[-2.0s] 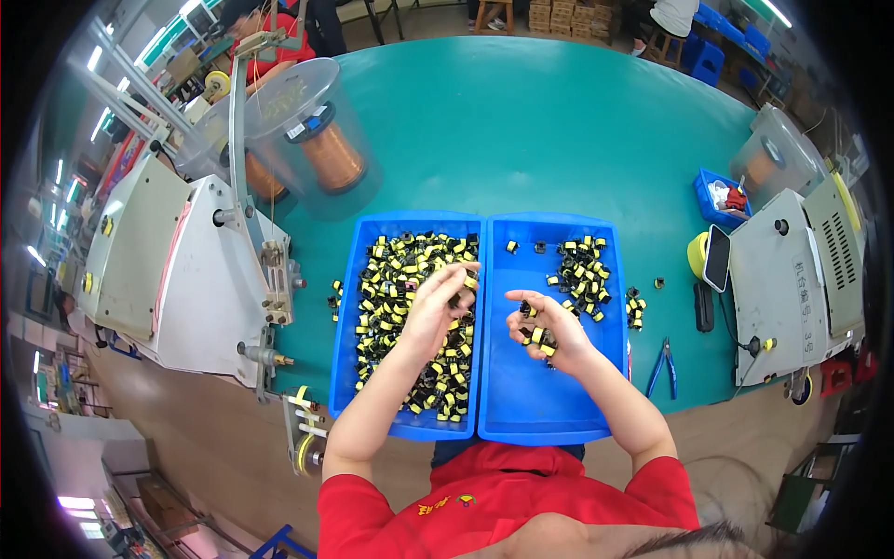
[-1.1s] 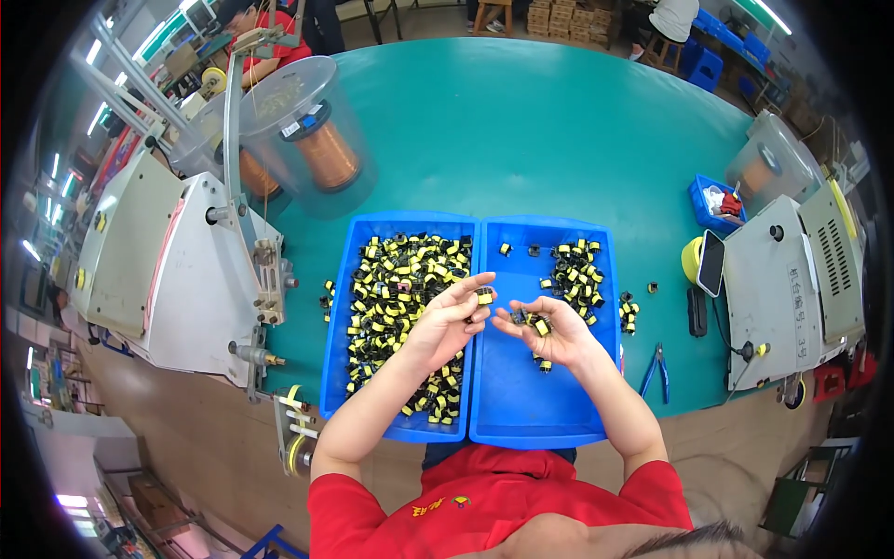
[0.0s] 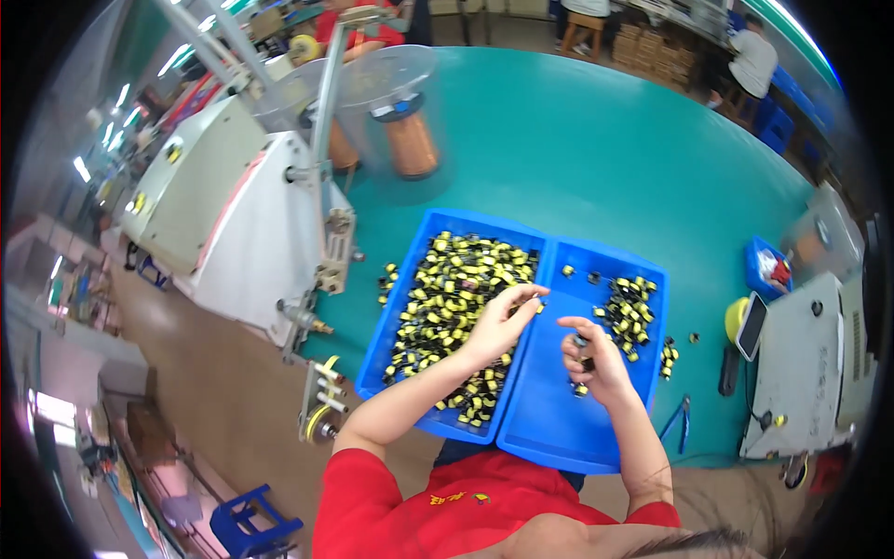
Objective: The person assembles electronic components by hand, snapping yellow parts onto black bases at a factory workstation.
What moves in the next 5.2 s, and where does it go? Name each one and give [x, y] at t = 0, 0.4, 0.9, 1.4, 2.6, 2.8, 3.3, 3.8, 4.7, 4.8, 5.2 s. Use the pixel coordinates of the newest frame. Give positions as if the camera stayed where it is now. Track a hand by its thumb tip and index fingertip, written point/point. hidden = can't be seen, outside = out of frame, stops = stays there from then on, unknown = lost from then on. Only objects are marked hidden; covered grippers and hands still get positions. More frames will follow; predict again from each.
small red-handled blade tool: [653, 404] [653, 404] [653, 404] [653, 404] [653, 404] [653, 404] [653, 404] [653, 404] [676, 370] [646, 355] [589, 360]
yellow-taped black bobbin: hidden hidden hidden hidden [574, 327] [570, 328] [560, 333] [505, 278] [559, 338] stops
small handful of yellow-black bobbins: [584, 355] [586, 351] [586, 325] [578, 338] hidden hidden hidden hidden hidden hidden hidden
left hand: [538, 302]/[546, 292] [537, 284]/[547, 274] [544, 303]/[559, 294] [540, 310]/[547, 296] [506, 276]/[506, 259] [545, 322]/[543, 304] [547, 327]/[566, 321] [515, 289]/[518, 266] [553, 331]/[570, 316] [555, 334]/[570, 316] [558, 352]/[566, 329]
right hand: [582, 327]/[562, 323] [580, 321]/[565, 327] [576, 326]/[577, 305] [565, 337]/[569, 313] [566, 336]/[588, 295] [561, 339]/[590, 300] [560, 344]/[571, 318] [592, 328]/[610, 290] [669, 384]/[682, 377] [641, 373]/[654, 357] [576, 358]/[586, 344]

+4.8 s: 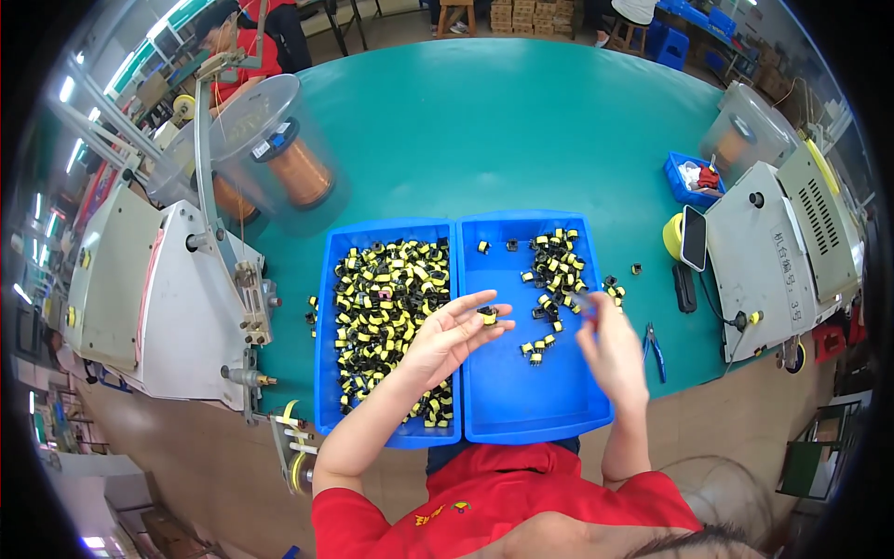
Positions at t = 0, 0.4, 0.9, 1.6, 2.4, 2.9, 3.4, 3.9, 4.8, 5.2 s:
small red-handled blade tool: [585, 306] [526, 331] [525, 333] [523, 333] [518, 336] [514, 337] [514, 336] [521, 330] [521, 333] [518, 326]
left hand: [482, 316]/[493, 293] [494, 331]/[495, 307] [493, 334]/[499, 313] [494, 332]/[498, 311] [490, 322]/[501, 309] [490, 326]/[501, 309] [492, 326]/[500, 311] [496, 334]/[492, 313] [497, 341]/[490, 325] [493, 332]/[491, 312]
right hand: [589, 324]/[598, 304] [514, 332]/[520, 315] [515, 335]/[519, 325] [516, 335]/[520, 332] [511, 339]/[516, 333] [508, 343]/[511, 330] [512, 342]/[516, 337] [517, 333]/[520, 332] stops

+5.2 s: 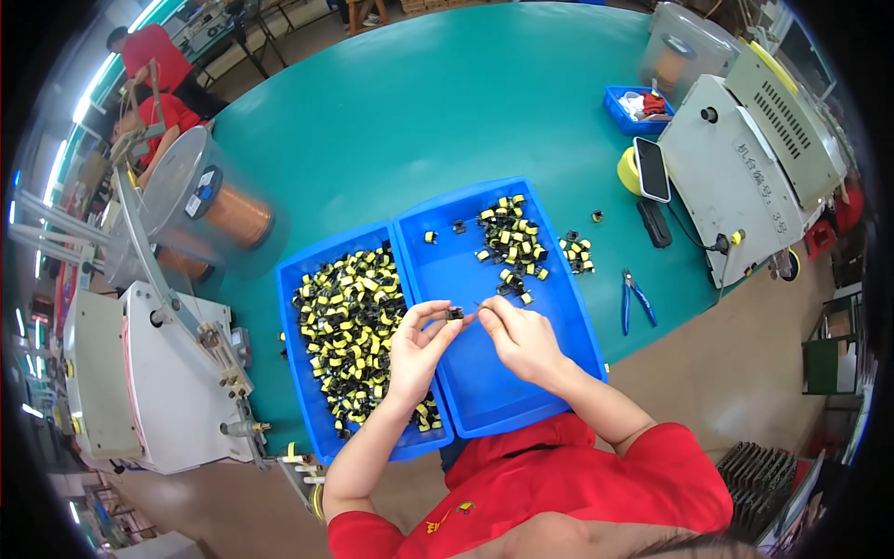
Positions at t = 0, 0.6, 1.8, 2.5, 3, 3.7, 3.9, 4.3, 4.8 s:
small red-handled blade tool: [479, 313] [481, 315] [481, 319] [474, 325] [476, 322] [594, 290] hidden hidden hidden
yellow-taped black bobbin: [455, 314] [456, 314] [453, 326] [459, 333] [463, 328] [466, 321] [451, 307] [465, 321] hidden
large handful of yellow-black bobbins: hidden hidden hidden hidden hidden [509, 328] [509, 328] [509, 328] [499, 303]
left hand: [456, 325]/[449, 304] [456, 324]/[451, 303] [439, 314]/[459, 310] [444, 313]/[461, 323] [451, 315]/[453, 327] [452, 314]/[471, 300] [451, 316]/[449, 291] [478, 334]/[461, 310] [391, 311]/[377, 297]
right hand: [483, 315]/[486, 316] [485, 319]/[486, 318] [481, 322]/[484, 318] [479, 327]/[483, 328] [480, 321]/[484, 325] [593, 288]/[598, 282] [596, 263]/[599, 256] [498, 295]/[510, 263] [483, 304]/[498, 273]

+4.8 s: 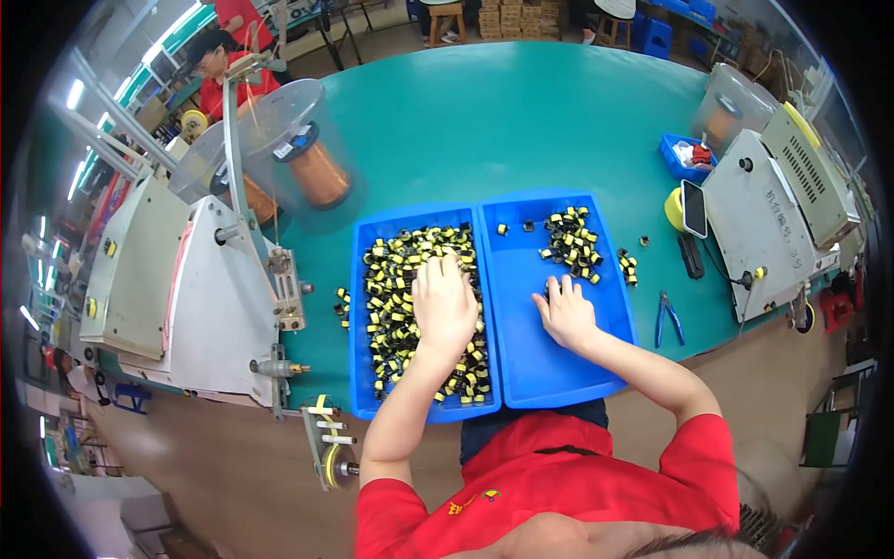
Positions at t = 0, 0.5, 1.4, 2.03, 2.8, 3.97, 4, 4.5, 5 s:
large handful of yellow-black bobbins: [556, 296] [536, 309] [553, 290] [558, 293] [554, 310] [561, 294] [561, 293] [558, 294] [557, 304]
left hand: [466, 281]/[456, 264] [458, 292]/[435, 292] [508, 289]/[502, 270] [504, 285]/[506, 268] [523, 303]/[521, 277] [534, 316]/[529, 289] [533, 315]/[527, 288] [497, 279]/[517, 274] [527, 301]/[518, 286]
right hand: [536, 301]/[553, 277] [528, 314]/[533, 294] [549, 266]/[522, 281] [552, 264]/[536, 293] [541, 279]/[525, 308] [551, 274]/[532, 288] [551, 274]/[533, 286] [545, 273]/[526, 285] [543, 271]/[522, 282]

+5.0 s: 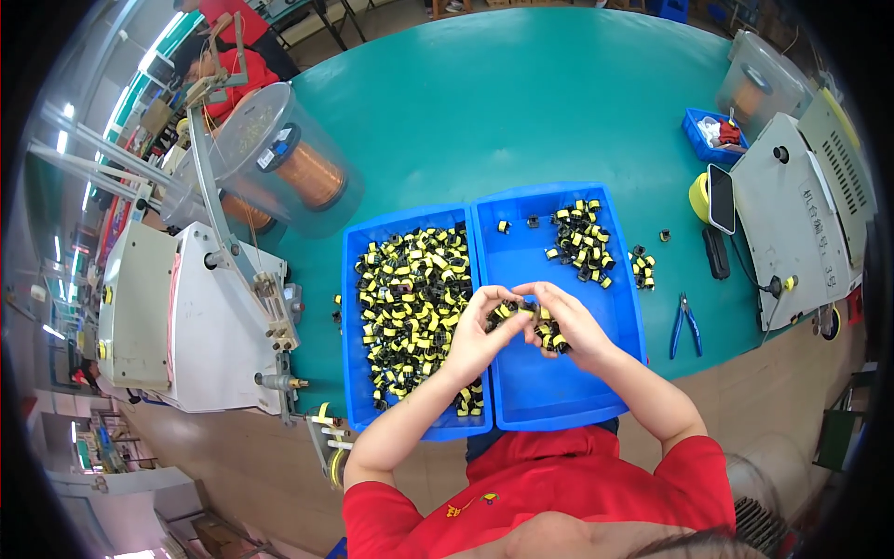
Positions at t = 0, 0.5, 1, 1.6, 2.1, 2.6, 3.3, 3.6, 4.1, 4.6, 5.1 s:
large handful of yellow-black bobbins: [549, 331] [551, 326] [543, 340] [554, 304] [553, 310] [542, 338] [553, 316] [550, 317] [542, 337] [540, 323] [542, 312]
left hand: [523, 316]/[514, 297] [496, 294]/[507, 290] [522, 319]/[508, 294] [491, 291]/[512, 287] [425, 270]/[412, 258] [507, 312]/[497, 286] [486, 295]/[506, 275] [487, 294]/[508, 275] [527, 334]/[524, 310] [499, 303]/[515, 282] [499, 296]/[501, 301]
right hand: [542, 282]/[519, 291] [543, 283]/[521, 282] [530, 299]/[504, 284] [556, 281]/[541, 287] [551, 286]/[529, 291] [538, 291]/[504, 296] [543, 304]/[527, 288] [542, 289]/[515, 287] [532, 294]/[512, 285] [533, 296]/[520, 295] [521, 315]/[514, 286]

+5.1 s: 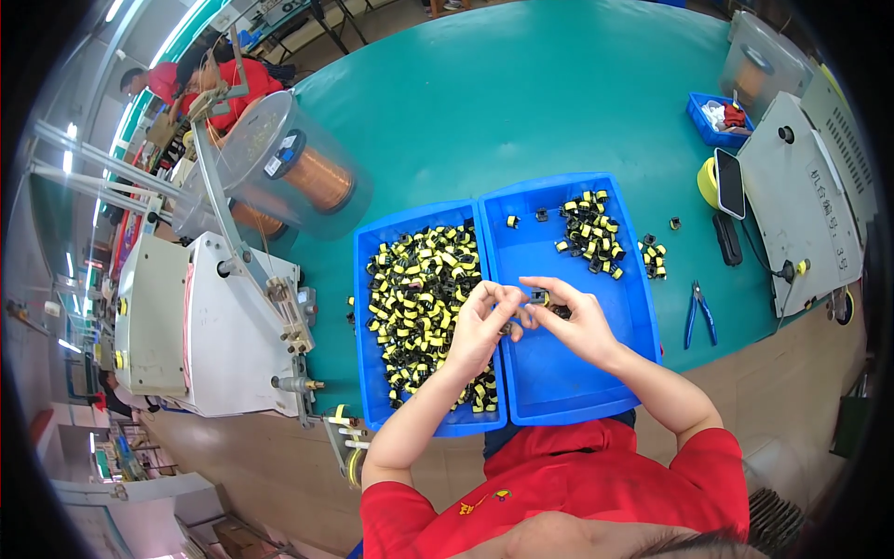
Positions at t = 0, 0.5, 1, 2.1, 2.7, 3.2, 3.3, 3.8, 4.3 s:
large handful of yellow-black bobbins: [553, 306] [559, 301] [549, 286] hidden hidden hidden hidden hidden hidden
left hand: [509, 291]/[511, 296] [531, 315]/[523, 291] [502, 294]/[522, 279] [510, 304]/[538, 302] [414, 280]/[399, 283] [420, 271]/[402, 275] [424, 270]/[407, 273] [447, 274]/[432, 277] [455, 275]/[443, 278]
right hand: [532, 310]/[524, 280] [549, 314]/[539, 266] [543, 297]/[544, 256] [535, 315]/[525, 292] [539, 305]/[536, 273] [527, 276]/[513, 251] [518, 249]/[506, 229] [555, 223]/[560, 203] [543, 238]/[553, 214]

